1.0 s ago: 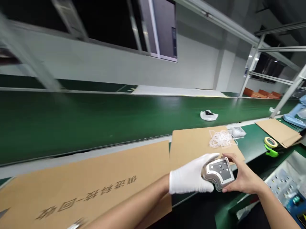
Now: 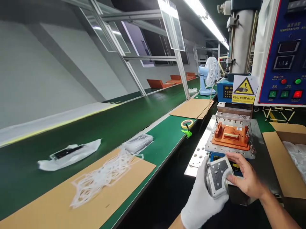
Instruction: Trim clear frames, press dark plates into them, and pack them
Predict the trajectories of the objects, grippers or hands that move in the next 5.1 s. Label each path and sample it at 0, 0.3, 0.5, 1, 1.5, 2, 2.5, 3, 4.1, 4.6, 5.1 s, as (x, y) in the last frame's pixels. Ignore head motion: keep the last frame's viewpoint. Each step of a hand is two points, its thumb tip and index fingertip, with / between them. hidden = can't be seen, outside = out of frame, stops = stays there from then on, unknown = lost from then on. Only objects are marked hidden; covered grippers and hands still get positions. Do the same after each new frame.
clear frame with dark plate: (219, 175) (220, 160) (229, 145) (231, 131) (231, 130) (231, 130) hidden hidden hidden hidden hidden
metal plate with holes: (199, 157) (199, 157) (199, 157) (199, 157) (200, 151) (197, 144) (226, 131) (233, 134) (236, 127) (233, 127) (231, 128)
left hand: (226, 191)/(208, 156) (223, 165)/(204, 150) (227, 161)/(216, 144) (197, 160)/(198, 152) (199, 169)/(200, 147) (200, 153)/(195, 146) (217, 136)/(221, 129) (223, 136)/(225, 132) (247, 136)/(246, 127) (209, 128)/(211, 128) (211, 130)/(210, 133)
right hand: (229, 177)/(229, 157) (219, 174)/(221, 158) (229, 153)/(228, 143) (231, 136)/(231, 130) (244, 142)/(249, 133) (244, 141)/(248, 133) (243, 142)/(247, 135) (242, 143)/(245, 135) (245, 142)/(247, 131) (221, 135)/(220, 130) (215, 132)/(219, 130)

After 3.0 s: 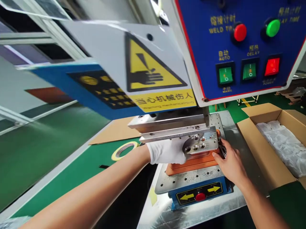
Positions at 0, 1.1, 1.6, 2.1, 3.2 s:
metal plate with holes: (201, 144) (203, 133) (203, 133) (204, 133) (206, 133)
left hand: (185, 156)/(188, 147) (219, 144)/(216, 129) (155, 153)/(164, 148) (163, 153)/(162, 159) (164, 155)/(168, 146)
right hand: (216, 153)/(218, 139) (219, 152)/(218, 136) (177, 161)/(175, 150) (165, 159)/(175, 150) (165, 159)/(175, 151)

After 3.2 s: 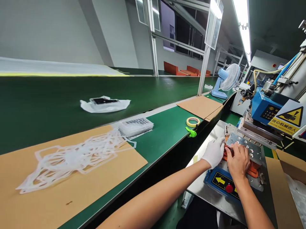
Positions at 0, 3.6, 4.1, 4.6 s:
right hand: (227, 147)/(231, 146) outside unknown

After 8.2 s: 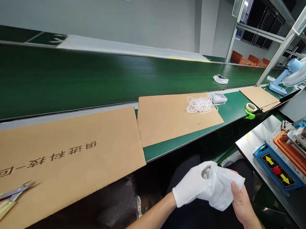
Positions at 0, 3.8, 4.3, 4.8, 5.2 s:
empty clear plastic frame: (207, 172) (174, 124) stops
thin white gasket: hidden hidden (190, 100) (189, 98) (185, 85)
right hand: (232, 179)/(226, 170) (194, 103)/(197, 106) (189, 97)/(193, 95) (188, 97)/(191, 95) (187, 82)/(189, 84)

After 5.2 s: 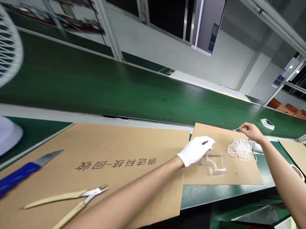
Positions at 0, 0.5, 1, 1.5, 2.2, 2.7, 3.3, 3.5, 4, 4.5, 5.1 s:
thin white gasket: (238, 130) (237, 155) (244, 183) (239, 175) (237, 192) (221, 165) (218, 162) stops
left hand: (215, 142)/(214, 147) (230, 151)/(230, 136) (241, 175)/(237, 176) (242, 187)/(240, 162) (237, 177)/(236, 175) (217, 165)/(211, 173) (214, 159)/(207, 166) (213, 158)/(207, 165) (214, 159)/(206, 165) (214, 158)/(206, 164) (215, 152)/(211, 158)
right hand: (241, 129)/(240, 130) (243, 160)/(241, 161) (251, 175)/(251, 169) (244, 180)/(240, 172) (244, 187)/(239, 184) (230, 162)/(229, 161) (224, 157)/(225, 159) (225, 156)/(225, 158) (225, 157)/(224, 156) (222, 164)/(223, 158) (222, 161)/(222, 155)

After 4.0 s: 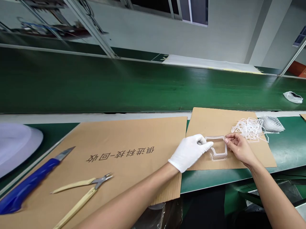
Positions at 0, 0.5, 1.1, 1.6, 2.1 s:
left hand: (212, 143)/(204, 149) (212, 142)/(204, 148) (211, 135)/(207, 142) (209, 134)/(204, 143) (208, 136)/(211, 140)
right hand: (225, 140)/(226, 139) (222, 147)/(226, 140) (223, 144)/(224, 137) stops

